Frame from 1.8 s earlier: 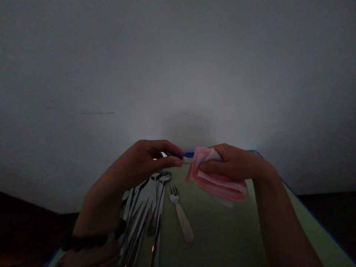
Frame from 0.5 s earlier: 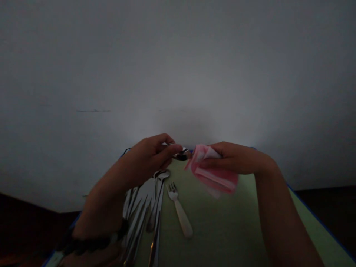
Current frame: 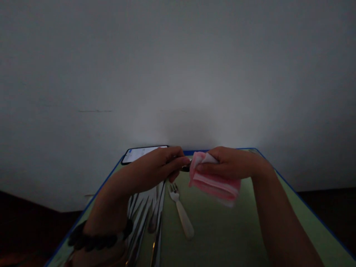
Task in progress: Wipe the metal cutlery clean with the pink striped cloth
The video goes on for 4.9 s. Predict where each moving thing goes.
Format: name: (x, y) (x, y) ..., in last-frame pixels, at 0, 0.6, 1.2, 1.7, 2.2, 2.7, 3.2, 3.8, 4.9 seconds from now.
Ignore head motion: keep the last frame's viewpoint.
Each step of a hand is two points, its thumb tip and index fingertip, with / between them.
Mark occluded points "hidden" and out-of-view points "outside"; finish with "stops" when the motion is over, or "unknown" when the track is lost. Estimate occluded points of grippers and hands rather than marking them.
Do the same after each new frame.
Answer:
pink and white striped cloth: (214, 179) (216, 170) (214, 175) (210, 170) (214, 173) (211, 174) (209, 178) (211, 176) (209, 181)
small fork with cream handle: (195, 167) hidden hidden (197, 154) (199, 156) hidden hidden (190, 155) hidden
left hand: (187, 159)/(180, 171) (199, 161)/(197, 169) (196, 155)/(196, 160) (193, 147)/(190, 160) (192, 144)/(188, 156) (196, 146)/(191, 158) (198, 148)/(193, 160) (180, 142)/(175, 158) (193, 153)/(179, 171)
right hand: (199, 171)/(210, 176) (207, 169)/(210, 167) (203, 170)/(208, 171) (203, 159)/(205, 159) (205, 161)/(208, 169) (199, 152)/(206, 163) (199, 158)/(206, 166) (203, 166)/(210, 169) (203, 171)/(206, 175)

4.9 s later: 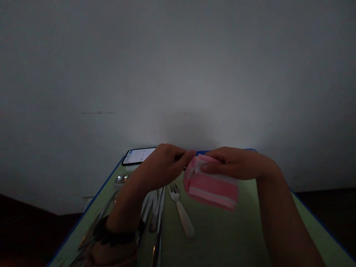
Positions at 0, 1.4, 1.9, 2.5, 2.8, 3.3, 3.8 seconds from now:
pink and white striped cloth: (211, 182) (207, 178) (207, 175) (208, 179) (204, 175) (206, 175) (215, 174)
left hand: (194, 154)/(181, 172) (200, 157)/(196, 169) (182, 152)/(180, 165) (196, 155)/(191, 167) (195, 152)/(191, 164) (192, 153)/(187, 164) (176, 148)/(175, 158)
right hand: (204, 172)/(208, 176) (202, 167)/(206, 172) (204, 167)/(207, 171) (201, 166)/(207, 172) (200, 163)/(205, 167) (202, 163)/(205, 168) (213, 169)/(212, 170)

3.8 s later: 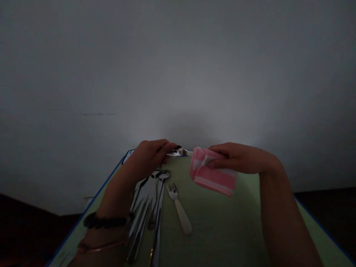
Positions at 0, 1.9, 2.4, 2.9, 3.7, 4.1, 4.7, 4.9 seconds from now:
pink and white striped cloth: (212, 171) (225, 165) (217, 170) (213, 168) (206, 165) stops
small fork with cream handle: (192, 153) (203, 176) (208, 183) (208, 189) (207, 185) stops
left hand: (174, 146)/(173, 156) (204, 178)/(210, 179) (210, 191)/(211, 203) (211, 191)/(210, 206) (209, 190)/(210, 196) stops
right hand: (210, 167)/(210, 168) (229, 161)/(222, 157) (223, 169)/(216, 166) unknown

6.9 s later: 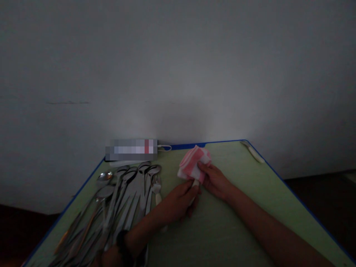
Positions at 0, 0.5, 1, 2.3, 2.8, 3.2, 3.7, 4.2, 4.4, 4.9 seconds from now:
right hand: (200, 163)/(196, 164) (200, 163)/(195, 163) (200, 163)/(195, 163) (201, 161)/(196, 162) (200, 161)/(196, 161) (199, 163)/(196, 161) (199, 163)/(196, 161) (205, 157)/(197, 156) stops

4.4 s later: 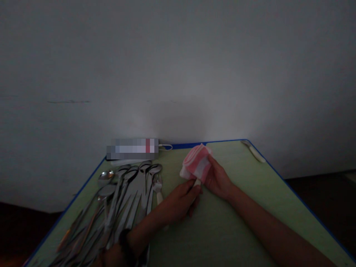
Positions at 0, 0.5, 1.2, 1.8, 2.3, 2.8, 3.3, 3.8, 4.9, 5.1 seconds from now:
pink and white striped cloth: (196, 162) (196, 162) (196, 162) (199, 162) (200, 161) (202, 159) (203, 152) (199, 155) (198, 159) (201, 157)
small fork with cream handle: (197, 182) (198, 182) (198, 182) (197, 182) (198, 181) (199, 181) (196, 173) (192, 171) (201, 179) (197, 177)
left hand: (201, 186)/(200, 197) (201, 187)/(200, 197) (201, 186)/(200, 196) (200, 185)/(199, 195) (198, 186)/(200, 199) (201, 187)/(201, 197) (196, 185)/(199, 187) (196, 178)/(196, 178) (201, 190)/(203, 191) (198, 188)/(201, 181)
right hand: (208, 156)/(198, 154) (207, 156)/(198, 154) (207, 156)/(198, 156) (204, 162)/(201, 166) unknown

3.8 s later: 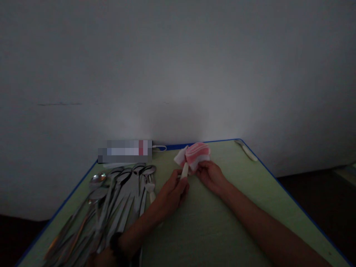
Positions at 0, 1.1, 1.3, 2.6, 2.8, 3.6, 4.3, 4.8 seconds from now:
pink and white striped cloth: (194, 156) (192, 160) (195, 157) (184, 187) (187, 198) (202, 185) stops
small fork with cream handle: (185, 171) (193, 179) (189, 177) (171, 170) (172, 168) (178, 162) (244, 157) (248, 152)
left hand: (188, 178)/(189, 178) (193, 190)/(195, 191) (191, 188)/(194, 181) (172, 166)/(171, 168) (174, 173)/(173, 174) (149, 146)/(149, 149) (229, 168)/(224, 164) (234, 166)/(230, 155)
right hand: (199, 165)/(200, 158) (204, 154)/(197, 153) (206, 152)/(198, 152) (187, 184)/(184, 185) (182, 187)/(185, 193) (205, 175)/(203, 167) (246, 164)/(240, 155) (246, 157)/(241, 150)

